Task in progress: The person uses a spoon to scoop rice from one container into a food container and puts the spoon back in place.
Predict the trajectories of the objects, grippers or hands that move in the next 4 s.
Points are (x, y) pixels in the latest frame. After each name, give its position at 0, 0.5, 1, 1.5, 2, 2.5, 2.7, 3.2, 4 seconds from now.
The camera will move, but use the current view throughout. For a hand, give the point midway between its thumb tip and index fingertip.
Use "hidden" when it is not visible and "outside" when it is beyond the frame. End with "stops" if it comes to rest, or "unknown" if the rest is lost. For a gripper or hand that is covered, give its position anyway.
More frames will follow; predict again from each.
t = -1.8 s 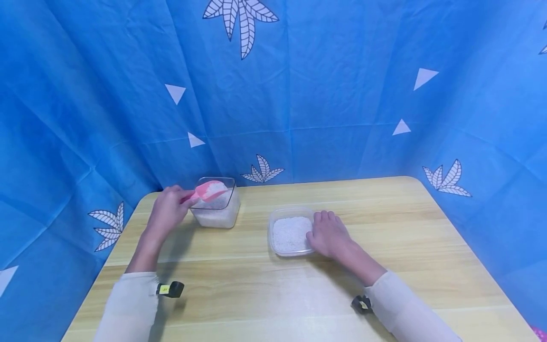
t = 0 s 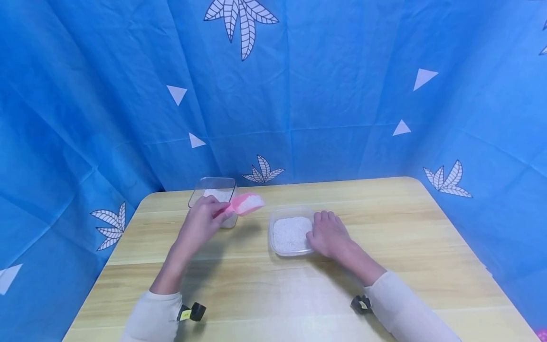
pink plastic scoop: (244, 204) (259, 212) (267, 217) (274, 218) (283, 218) (289, 218) (290, 217) (287, 215) (261, 199)
left hand: (227, 211) (245, 218) (254, 221) (260, 219) (270, 219) (277, 219) (278, 217) (272, 214) (245, 199)

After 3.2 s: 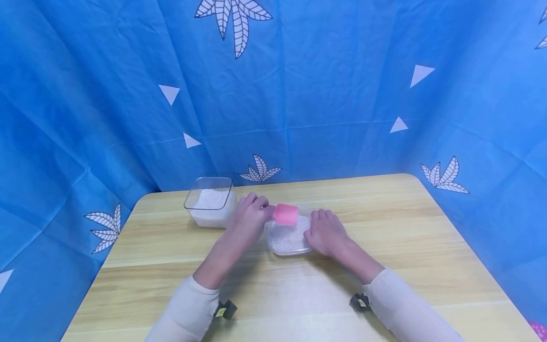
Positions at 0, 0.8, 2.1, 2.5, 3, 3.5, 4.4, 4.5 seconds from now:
pink plastic scoop: (284, 215) (257, 199) (220, 188) (210, 189) (203, 194) (198, 198) (204, 201) (206, 201)
left hand: (268, 214) (241, 199) (200, 193) (190, 193) (183, 194) (181, 197) (192, 199) (193, 199)

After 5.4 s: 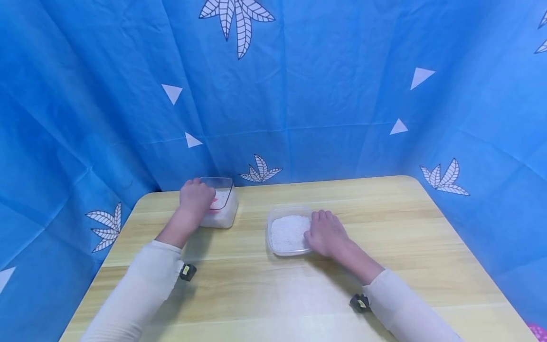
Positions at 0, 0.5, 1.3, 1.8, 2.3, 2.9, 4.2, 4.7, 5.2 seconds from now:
pink plastic scoop: (214, 202) (211, 202) (211, 200) (211, 198) (211, 196) (209, 195) (215, 196) (232, 201) (250, 215)
left hand: (202, 200) (200, 199) (195, 201) (199, 200) (196, 200) (193, 200) (199, 203) (216, 209) (235, 222)

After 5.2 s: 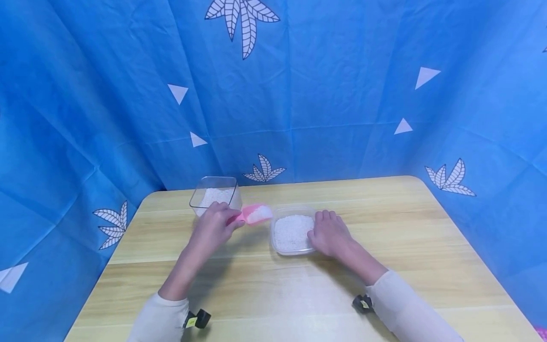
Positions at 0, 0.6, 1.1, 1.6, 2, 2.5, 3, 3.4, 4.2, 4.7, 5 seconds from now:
pink plastic scoop: (254, 214) (262, 223) (263, 223) (265, 227) (266, 225) (266, 219) (261, 207) (251, 197) (227, 186) (214, 185) (211, 188)
left hand: (239, 221) (247, 226) (250, 225) (251, 227) (252, 224) (251, 218) (243, 207) (232, 199) (208, 190) (196, 189) (194, 191)

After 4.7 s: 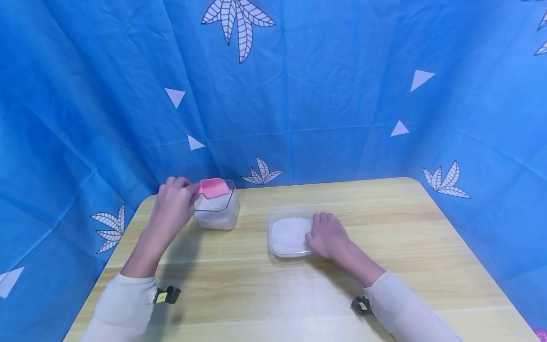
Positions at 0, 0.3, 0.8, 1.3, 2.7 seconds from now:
pink plastic scoop: (211, 188) (208, 191) (207, 197) (211, 201) (211, 202)
left hand: (194, 192) (191, 194) (190, 201) (194, 201) (199, 203)

